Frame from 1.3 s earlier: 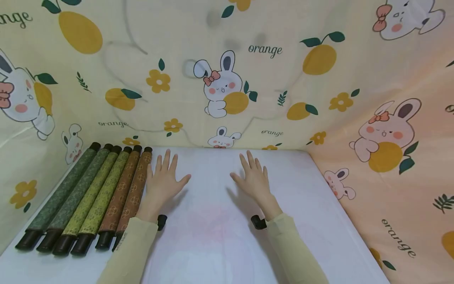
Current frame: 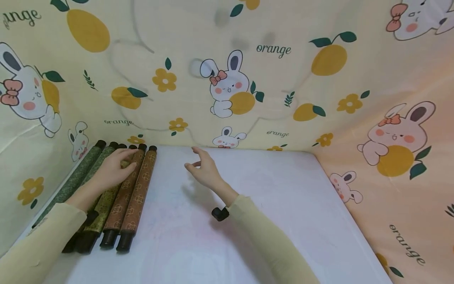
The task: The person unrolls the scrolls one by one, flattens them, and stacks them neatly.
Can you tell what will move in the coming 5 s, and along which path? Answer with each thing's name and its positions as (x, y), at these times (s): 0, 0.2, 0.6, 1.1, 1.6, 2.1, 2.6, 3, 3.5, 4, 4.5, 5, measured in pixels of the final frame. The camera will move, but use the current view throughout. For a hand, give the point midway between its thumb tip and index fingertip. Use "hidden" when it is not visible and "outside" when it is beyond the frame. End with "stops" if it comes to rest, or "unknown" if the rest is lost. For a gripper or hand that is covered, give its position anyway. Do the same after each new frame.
brown patterned scroll: (133, 191) (133, 191) (133, 191) (135, 191) (137, 191) (144, 191) (164, 189) (189, 192) (216, 202) stops
left hand: (142, 157) (135, 164) (130, 177) (133, 177) (137, 177) (144, 178) (164, 176) (189, 179) (215, 191) (220, 196) (219, 198) (216, 199)
right hand: (193, 155) (181, 162) (163, 176) (153, 184) (148, 185) (154, 183) (174, 182) (199, 185) (225, 193) (228, 196) stops

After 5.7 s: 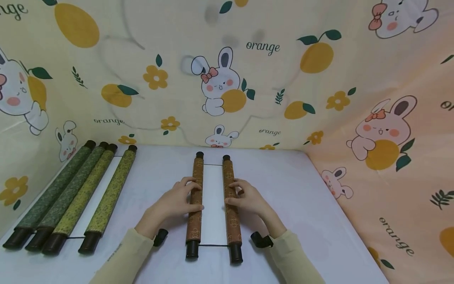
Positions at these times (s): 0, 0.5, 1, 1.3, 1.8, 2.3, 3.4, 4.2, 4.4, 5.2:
left hand: (207, 198) (201, 196) (199, 196) (193, 195) (188, 191) (183, 190) (178, 192) (162, 191) (159, 192) (155, 197)
right hand: (231, 192) (237, 190) (242, 191) (240, 191) (246, 190) (253, 189) (271, 191) (275, 196) (277, 195) (285, 198)

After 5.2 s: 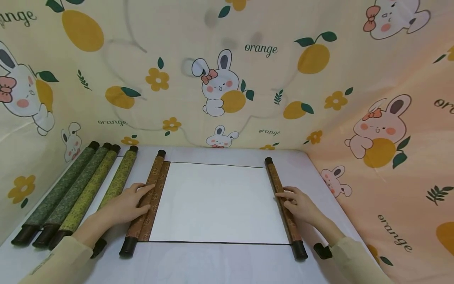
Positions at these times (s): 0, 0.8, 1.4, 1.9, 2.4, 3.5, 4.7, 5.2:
brown patterned scroll: (216, 200) (219, 201) (221, 201) (220, 200) (218, 197) (211, 184) stops
left hand: (157, 196) (159, 201) (157, 201) (154, 201) (151, 197) (151, 186) (132, 177) (105, 178)
right hand: (285, 196) (290, 201) (297, 198) (292, 200) (292, 194) (280, 182) (228, 172) (163, 175)

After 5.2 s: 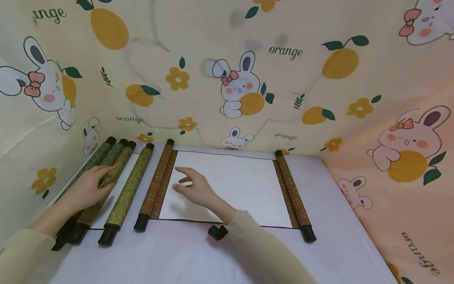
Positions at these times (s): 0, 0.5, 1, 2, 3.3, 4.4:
yellow-green patterned scroll: (117, 189) (118, 188) (120, 188) (119, 187) (160, 173) (226, 168)
left hand: (121, 175) (116, 182) (119, 182) (121, 183) (156, 172) (223, 174)
right hand: (178, 176) (139, 184) (127, 192) (126, 191) (175, 184) (236, 183)

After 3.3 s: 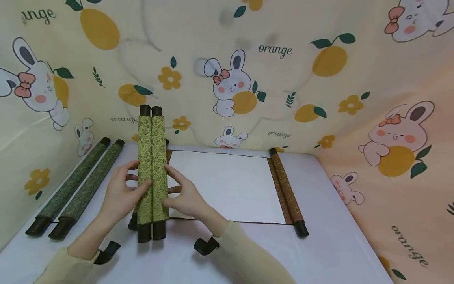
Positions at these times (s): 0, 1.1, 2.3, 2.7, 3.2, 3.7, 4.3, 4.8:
yellow-green patterned scroll: (152, 171) (218, 166) (217, 172) (216, 169) (216, 172) (217, 171) (217, 169) (218, 168)
left hand: (149, 171) (216, 172) (212, 173) (206, 172) (207, 170) (205, 171) (197, 169) (200, 169)
right hand: (167, 183) (229, 181) (230, 182) (238, 177) (238, 178) (243, 176) (252, 172) (251, 173)

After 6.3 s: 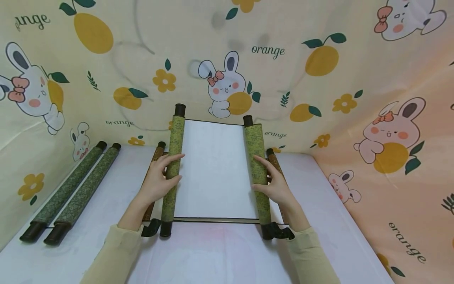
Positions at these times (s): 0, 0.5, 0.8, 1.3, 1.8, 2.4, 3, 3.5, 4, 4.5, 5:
left hand: (186, 165) (180, 164) (178, 164) (181, 163) (177, 162) (173, 161) (170, 161) (166, 159) (162, 159) (165, 161) (160, 157)
right hand: (257, 170) (262, 172) (267, 169) (264, 170) (265, 169) (271, 167) (267, 169) (272, 167) (277, 167) (275, 168) (279, 166)

